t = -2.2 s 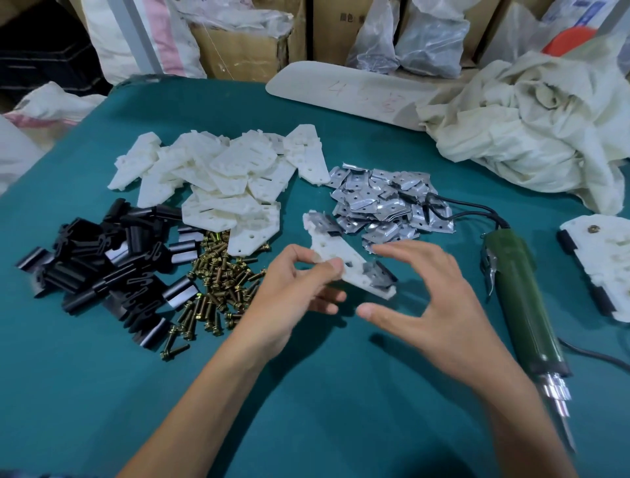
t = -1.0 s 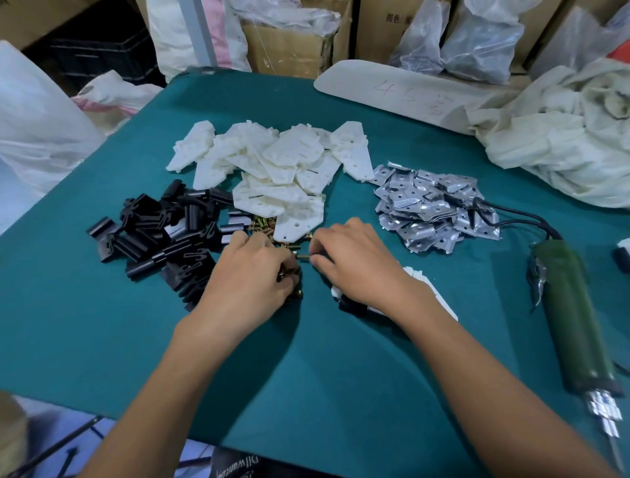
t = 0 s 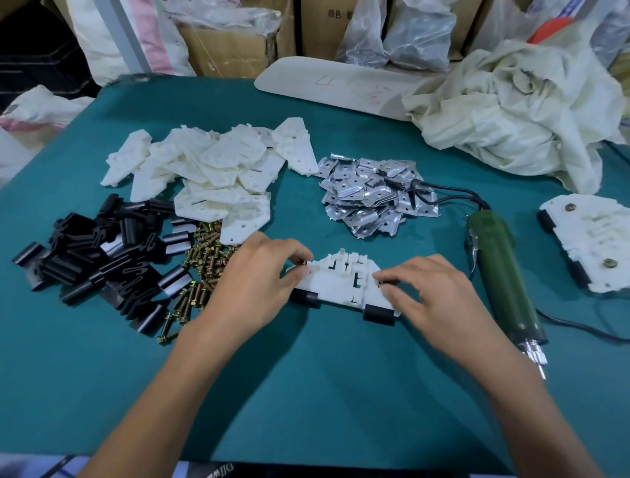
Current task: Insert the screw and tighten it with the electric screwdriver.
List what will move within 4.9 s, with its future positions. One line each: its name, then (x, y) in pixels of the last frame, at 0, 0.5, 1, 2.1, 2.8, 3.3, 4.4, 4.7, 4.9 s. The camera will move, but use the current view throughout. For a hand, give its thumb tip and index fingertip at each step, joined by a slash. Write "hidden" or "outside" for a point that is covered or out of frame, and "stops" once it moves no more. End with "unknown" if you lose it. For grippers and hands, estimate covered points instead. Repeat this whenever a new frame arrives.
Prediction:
white plastic plate with fitted pads and metal sheets: (345, 286) (348, 291) (349, 293) (359, 291) (356, 293) (355, 292) (353, 292) (336, 302) (347, 298)
brass screw: (379, 283) (382, 285) hidden (385, 287) (385, 287) (384, 286) (380, 285) (354, 265) hidden
brass screw: (302, 263) hidden hidden hidden hidden hidden hidden (312, 325) (383, 286)
green electric screwdriver: (504, 279) (504, 279) (504, 279) (530, 253) (495, 145) (469, 141) (485, 137) (549, 135) (559, 140)
left hand: (306, 264)/(310, 253) (314, 282)/(322, 275) (322, 289)/(324, 266) (368, 324)/(354, 258) (365, 324)/(352, 260) (366, 323)/(351, 260) (367, 322)/(357, 254) (363, 302)/(323, 270) (355, 274)/(303, 278)
right hand: (385, 286)/(373, 278) (391, 290)/(378, 281) (378, 290)/(390, 289) (570, 217)/(505, 229) (417, 157)/(419, 181) (390, 170)/(401, 190) (405, 159)/(418, 179) (464, 135)/(467, 167) (473, 136)/(474, 167)

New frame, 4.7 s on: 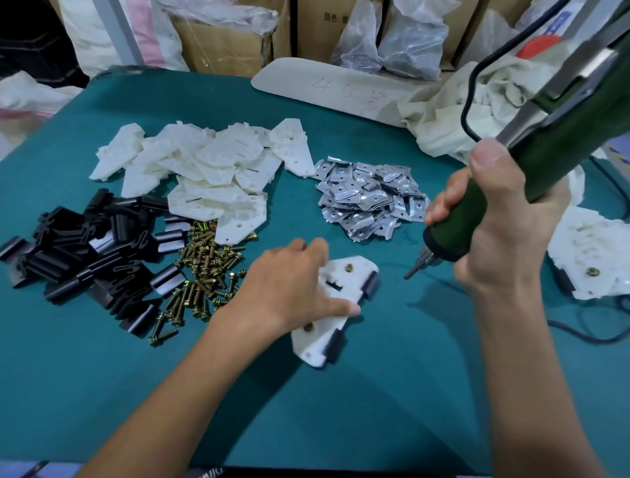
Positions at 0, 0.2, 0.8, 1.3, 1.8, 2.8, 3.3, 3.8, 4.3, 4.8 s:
white plastic plate with fitted pads and metal sheets: (333, 304) (350, 302) (355, 288) (350, 288) (347, 287) (357, 284) (358, 270) (487, 264) (596, 249) (575, 243)
brass screw: (348, 267) hidden hidden hidden hidden hidden hidden (426, 310) (483, 297) (536, 285)
brass screw: (308, 326) (380, 289) (376, 280) (378, 283) (378, 280) (380, 278) (378, 260) (458, 226) (547, 222) (545, 219)
green electric screwdriver: (551, 148) (561, 153) (523, 150) (490, 152) (486, 146) (487, 289) (501, 286) stops
left hand: (359, 305)/(320, 272) (353, 276)/(300, 279) (377, 319)/(353, 260) (377, 320)/(352, 267) (368, 312)/(350, 261) (369, 317)/(351, 251) (377, 307)/(348, 243) (336, 257)/(338, 241) (334, 259)/(341, 252) (336, 263)/(339, 258)
right hand: (468, 143)/(469, 175) (477, 145)/(475, 175) (433, 161)/(435, 185) (410, 172)/(414, 190) (404, 169)/(409, 185) (468, 270)/(493, 270) (390, 297)/(385, 272) (439, 272)/(451, 261) (568, 250)/(577, 229) (570, 241)/(592, 228)

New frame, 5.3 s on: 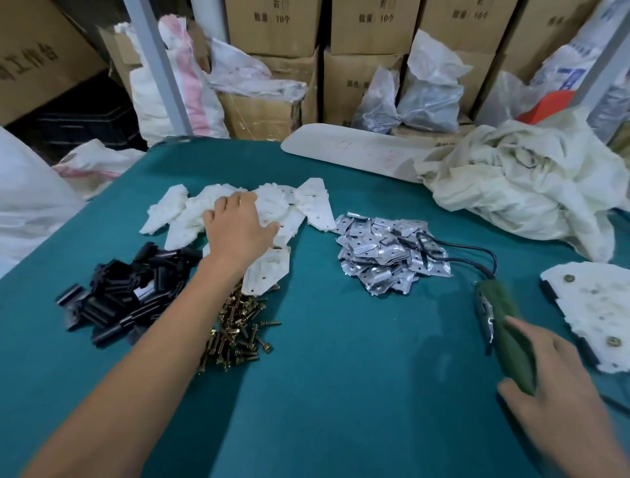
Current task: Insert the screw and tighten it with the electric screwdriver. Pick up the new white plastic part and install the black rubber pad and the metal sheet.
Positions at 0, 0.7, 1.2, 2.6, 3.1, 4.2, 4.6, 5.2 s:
white plastic plate: (264, 205) (315, 214) (384, 343) (359, 352) (359, 352) (362, 343) (362, 346) (369, 356)
black rubber pad: hidden hidden hidden (327, 312) (397, 294) (382, 302) (378, 303) hidden
black rubber pad: hidden hidden hidden hidden hidden (289, 299) (289, 299) (355, 306)
left hand: (276, 221)/(253, 197) (272, 211)/(290, 228) (337, 326)/(342, 319) (321, 319)/(319, 309) (319, 282)/(314, 272) (365, 313)/(355, 292) (367, 312)/(357, 296) (368, 310)/(366, 281)
right hand: (502, 395)/(501, 324) (384, 286)/(381, 273) (400, 285)/(386, 320) (351, 324)/(353, 293) (401, 304)/(402, 285) (383, 301)/(385, 286) (378, 302)/(380, 289) (367, 307)/(368, 297)

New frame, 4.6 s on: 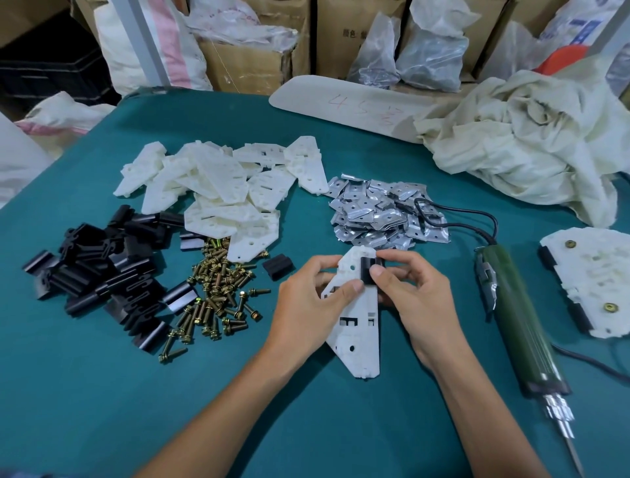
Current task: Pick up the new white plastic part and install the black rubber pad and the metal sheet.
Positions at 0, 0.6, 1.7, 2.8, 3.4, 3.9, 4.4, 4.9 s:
white plastic plate: (355, 313) (363, 324) (329, 268) (322, 268) (367, 332) stops
black rubber pad: (372, 270) hidden (332, 224) (330, 226) (386, 289) (388, 295) stops
black rubber pad: (278, 266) (349, 273) (367, 292) (350, 299) (388, 375) stops
silver metal sheet: hidden hidden hidden hidden hidden hidden (371, 237) (321, 283)
left hand: (361, 279)/(350, 262) (362, 277)/(361, 246) (322, 251)/(305, 245) (318, 249)/(299, 241) (371, 309)/(353, 300) (386, 243)/(369, 222) (378, 257)/(368, 223) (327, 256)/(308, 232)
right hand: (372, 269)/(375, 255) (361, 274)/(362, 263) (367, 291)/(352, 275) (355, 294)/(352, 282) (393, 260)/(386, 268) (410, 254)/(401, 257) stops

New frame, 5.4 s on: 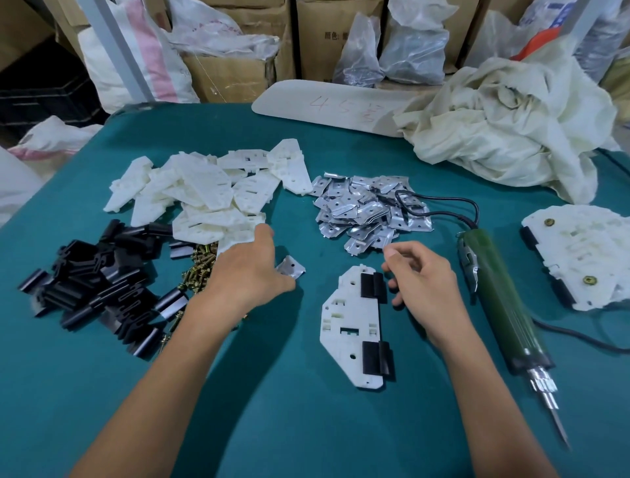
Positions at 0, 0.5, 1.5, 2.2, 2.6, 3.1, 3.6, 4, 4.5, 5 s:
white plastic plate: (352, 326) (352, 326) (352, 326) (351, 321) (344, 309) (343, 310) (342, 314) (337, 319) stops
black rubber pad: (373, 286) (373, 286) (373, 286) (378, 273) (378, 269) (377, 265) (370, 274) (366, 281) stops
black rubber pad: (376, 358) (376, 358) (376, 358) (375, 356) (363, 347) stops
silver metal sheet: (290, 268) (288, 285) (349, 278) (356, 272) (359, 262) (356, 265) (349, 270) (346, 277) stops
silver metal sheet: hidden hidden hidden hidden hidden hidden (330, 228) (330, 229) (304, 262) (339, 345)
left hand: (293, 275)/(271, 239) (290, 294)/(295, 243) (351, 288)/(360, 234) (361, 289)/(352, 237) (350, 270)/(350, 290) (344, 270)/(343, 293) (321, 263)/(323, 257) (341, 231)/(316, 201) (303, 274)/(291, 226) (335, 360)/(344, 284)
right hand: (390, 248)/(384, 250) (388, 250)/(382, 252) (391, 259)/(381, 273) (370, 273)/(377, 262) (370, 266)/(379, 255) (368, 265)/(376, 255) (363, 267)/(368, 260) (373, 260)/(374, 257) (387, 279)/(380, 281) (381, 336)/(367, 349)

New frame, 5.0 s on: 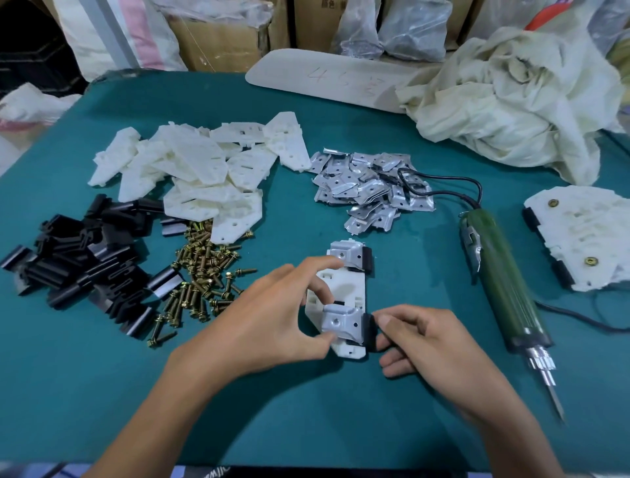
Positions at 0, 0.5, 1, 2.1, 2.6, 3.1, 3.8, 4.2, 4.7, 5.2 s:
white plastic plate: (340, 298) (340, 301) (336, 293) (330, 204) (331, 206) (326, 209) (324, 214) (345, 248) (332, 268) (341, 260)
black rubber pad: (367, 260) (365, 261) (353, 247) (359, 162) (361, 164) (352, 171) (338, 176) (322, 233) (303, 300) hidden
black rubber pad: (369, 331) (369, 333) (365, 319) (362, 226) (362, 232) (358, 236) (357, 232) (363, 253) (370, 278) (369, 275)
silver metal sheet: (346, 256) (344, 257) (332, 249) (337, 159) (339, 162) (333, 168) (321, 174) hidden hidden hidden
silver metal sheet: (343, 324) (344, 329) (340, 327) (340, 234) (340, 240) (340, 243) (341, 243) hidden hidden hidden
left hand: (337, 339)/(346, 263) (338, 345)/(347, 272) (337, 350)/(340, 281) (325, 238)/(318, 199) (332, 251)/(321, 201) (334, 256)/(332, 227) (326, 254)/(314, 201) (317, 249)/(314, 226) (315, 237)/(316, 240) (202, 276)/(202, 257)
right hand: (383, 316)/(368, 328) (368, 327)/(368, 328) (352, 326)/(364, 314) (356, 235)/(355, 228) (355, 238)/(357, 230) (355, 242)/(354, 235) (357, 243)/(362, 235) (375, 239)/(360, 253) (407, 218)/(394, 225) (231, 246)/(218, 243)

